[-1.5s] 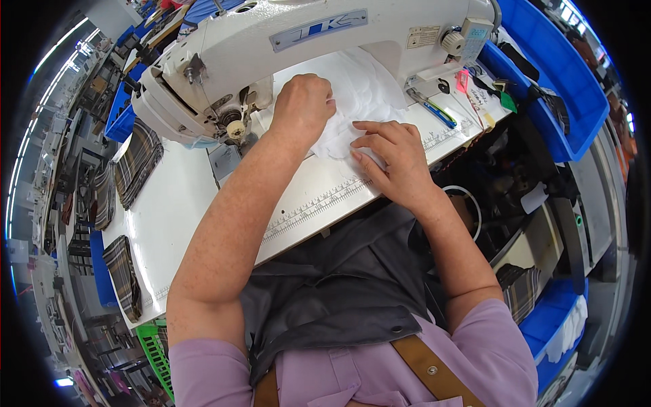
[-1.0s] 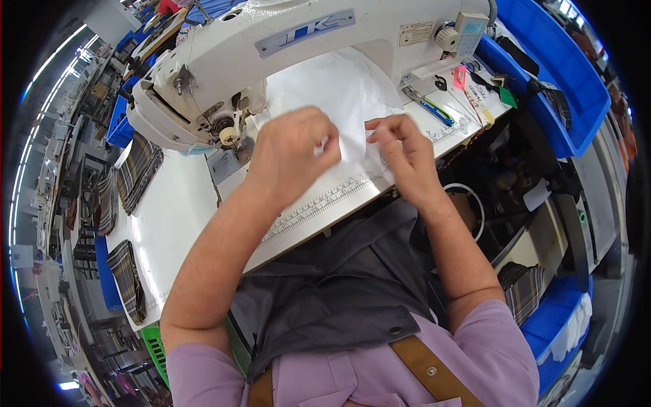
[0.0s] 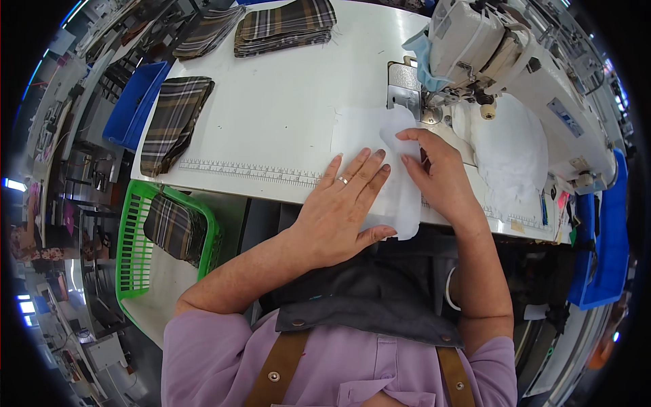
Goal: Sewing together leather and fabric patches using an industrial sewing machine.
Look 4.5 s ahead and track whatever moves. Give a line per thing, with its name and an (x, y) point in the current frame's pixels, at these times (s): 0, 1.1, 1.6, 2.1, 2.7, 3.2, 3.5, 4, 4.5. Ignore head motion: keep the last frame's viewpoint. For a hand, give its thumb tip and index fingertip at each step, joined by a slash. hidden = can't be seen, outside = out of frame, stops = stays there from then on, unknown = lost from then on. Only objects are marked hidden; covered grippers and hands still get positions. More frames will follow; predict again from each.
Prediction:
white lining fabric piece: (378, 171) (384, 178) (424, 240) (438, 229) hidden hidden hidden hidden hidden
brown plaid fabric patch: (175, 120) (195, 86) (381, 193) (393, 195) (395, 194) (385, 189) (377, 180) (380, 162) (379, 160)
left hand: (391, 233)/(386, 166) (212, 112)/(215, 98) (418, 205)/(423, 180) (407, 136)/(396, 130) (401, 137)/(392, 127) (397, 129)/(394, 123) (401, 115)/(396, 110) (411, 102)/(404, 95) (409, 102)/(401, 91)
right hand: (406, 158)/(403, 135) (416, 155)/(417, 145) (415, 153)/(415, 158) (417, 161)/(417, 160) (416, 163)/(422, 171) (411, 160)/(416, 161) (423, 160)/(415, 143) (432, 144)/(420, 130) (431, 142)/(421, 127)

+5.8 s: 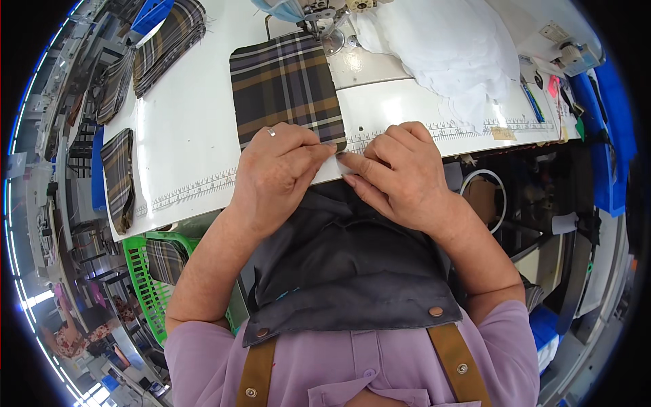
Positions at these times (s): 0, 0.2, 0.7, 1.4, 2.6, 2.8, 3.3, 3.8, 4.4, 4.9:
brown plaid fabric patch: (286, 100) (288, 99) (286, 96) (276, 53) (259, 83) (257, 78) (250, 54) (267, 93) (284, 102) (279, 68)
left hand: (318, 158)/(330, 149) (319, 159)/(331, 150) (325, 157)/(333, 137) (320, 101)/(328, 73) (328, 105)/(323, 66) (314, 111)/(320, 92) (308, 66)/(313, 59) (312, 72)/(317, 55) (346, 127)/(315, 57) (323, 124)/(320, 89)
right hand: (353, 178)/(353, 163) (355, 177)/(355, 164) (359, 169)/(356, 154) (348, 105)/(348, 95) (341, 79)/(336, 61) (337, 86)/(335, 63) (340, 74)/(332, 53) (341, 71)/(337, 54) (338, 80)/(333, 56) (334, 89)/(330, 52)

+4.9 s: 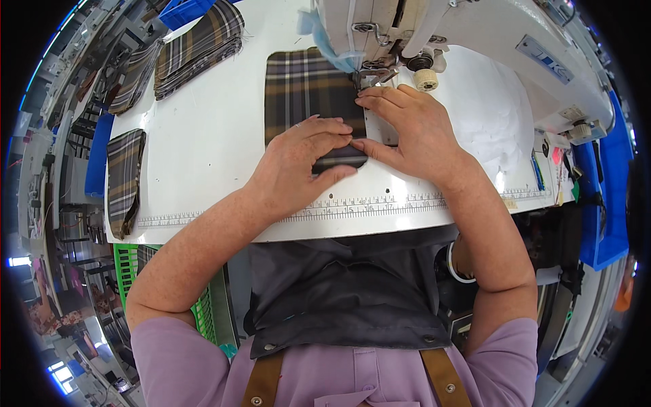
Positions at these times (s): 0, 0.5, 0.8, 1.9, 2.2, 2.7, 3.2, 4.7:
brown plaid fabric patch: (313, 108) (306, 63) (289, 73) (289, 97) (283, 87) (277, 95) (263, 168) (203, 39)
left hand: (347, 173)/(349, 139) (340, 112)/(349, 102) (346, 106)/(350, 96) (338, 135)/(352, 124) (338, 106)/(347, 96) (348, 101)/(342, 70) (334, 239)/(349, 160) (204, 68)/(195, 52)
right hand: (362, 140)/(365, 102) (363, 133)/(366, 102) (364, 131)/(368, 101) (373, 130)/(367, 108) (369, 127)/(368, 99) (370, 135)/(367, 110) (324, 177)/(313, 123) (333, 150)/(325, 116)

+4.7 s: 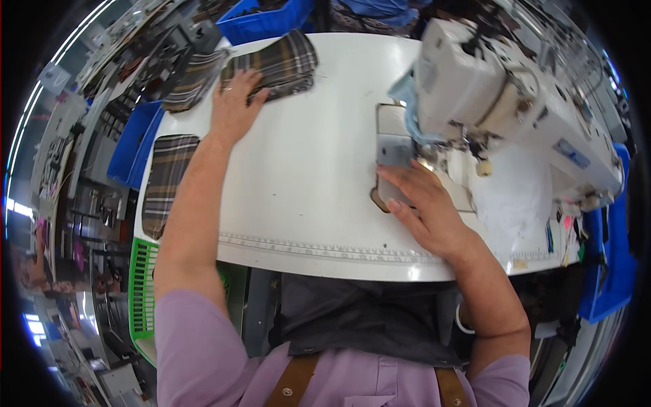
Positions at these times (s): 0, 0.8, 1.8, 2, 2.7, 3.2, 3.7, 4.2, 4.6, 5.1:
white lining fabric piece: hidden (501, 183) (505, 201) (487, 223) (366, 237) (369, 233) (367, 238) (354, 177) (388, 210) (385, 211)
brown plaid fabric patch: (166, 181) (166, 181) (166, 181) (166, 181) (166, 181) (168, 175) (157, 178) (361, 244) (367, 271) (370, 272)
left hand: (265, 95)/(256, 75) (481, 193)/(488, 182) (505, 191)/(513, 186) (466, 257)/(479, 257) (325, 307)/(322, 298) (186, 205)/(174, 194) (169, 183)/(166, 179) (394, 310)/(400, 292) (375, 224)/(366, 207) (368, 214)/(359, 206)
right hand: (387, 204)/(383, 172) (473, 239)/(484, 220) (474, 236)/(493, 216) (522, 228)/(510, 213) (401, 227)/(401, 205) (406, 218)/(408, 202) (403, 219)/(404, 204) (392, 211)/(399, 220) (383, 239)/(389, 235) (382, 243)/(387, 236)

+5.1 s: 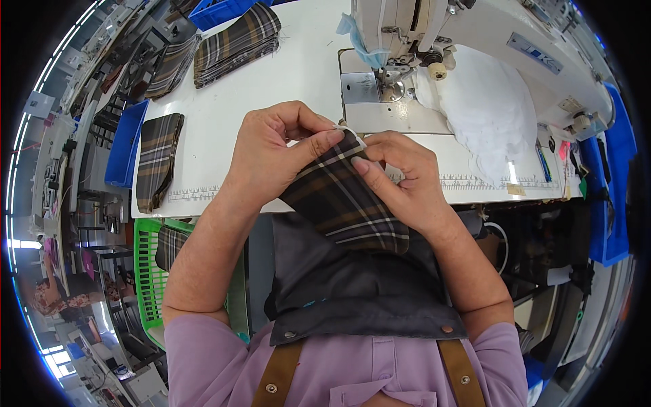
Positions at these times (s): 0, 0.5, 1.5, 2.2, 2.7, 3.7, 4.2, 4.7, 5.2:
brown plaid fabric patch: (346, 194) (346, 188) (347, 153) (347, 147) (352, 128) (353, 129) (352, 128) (347, 95) (340, 64)
left hand: (336, 137)/(327, 133) (331, 135)/(320, 129) (370, 90)/(365, 86) (368, 84)/(361, 72) (369, 185)/(378, 167) (365, 188)/(379, 179) (373, 175)/(387, 154) (375, 148)/(388, 118) (371, 109)/(377, 100)
right hand: (356, 166)/(361, 160) (359, 156)/(367, 159) (395, 128)/(378, 116) (397, 121)/(382, 108) (406, 162)/(401, 142) (396, 208)/(396, 193) (399, 197)/(399, 188) (400, 160)/(400, 154) (394, 115)/(392, 108)

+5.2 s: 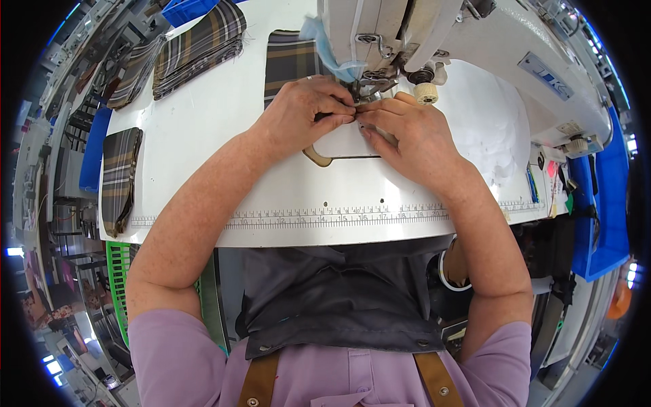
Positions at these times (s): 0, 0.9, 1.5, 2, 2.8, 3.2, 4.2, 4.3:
brown plaid fabric patch: (307, 71) (289, 124) (284, 87) (298, 145) (312, 112) (309, 84) (283, 125) (282, 124)
left hand: (342, 122)/(350, 112) (344, 160)/(347, 123) (336, 117)/(347, 107) (345, 131)/(348, 104) (354, 180)/(349, 110) (343, 141)/(352, 125) (349, 144)/(352, 113) (344, 157)/(351, 125)
right hand: (369, 131)/(367, 122) (366, 143)/(366, 120) (364, 136)/(363, 109) (367, 135)/(366, 111) (360, 145)/(365, 109) (362, 142)/(364, 111) (366, 141)/(366, 113) (365, 144)/(364, 117)

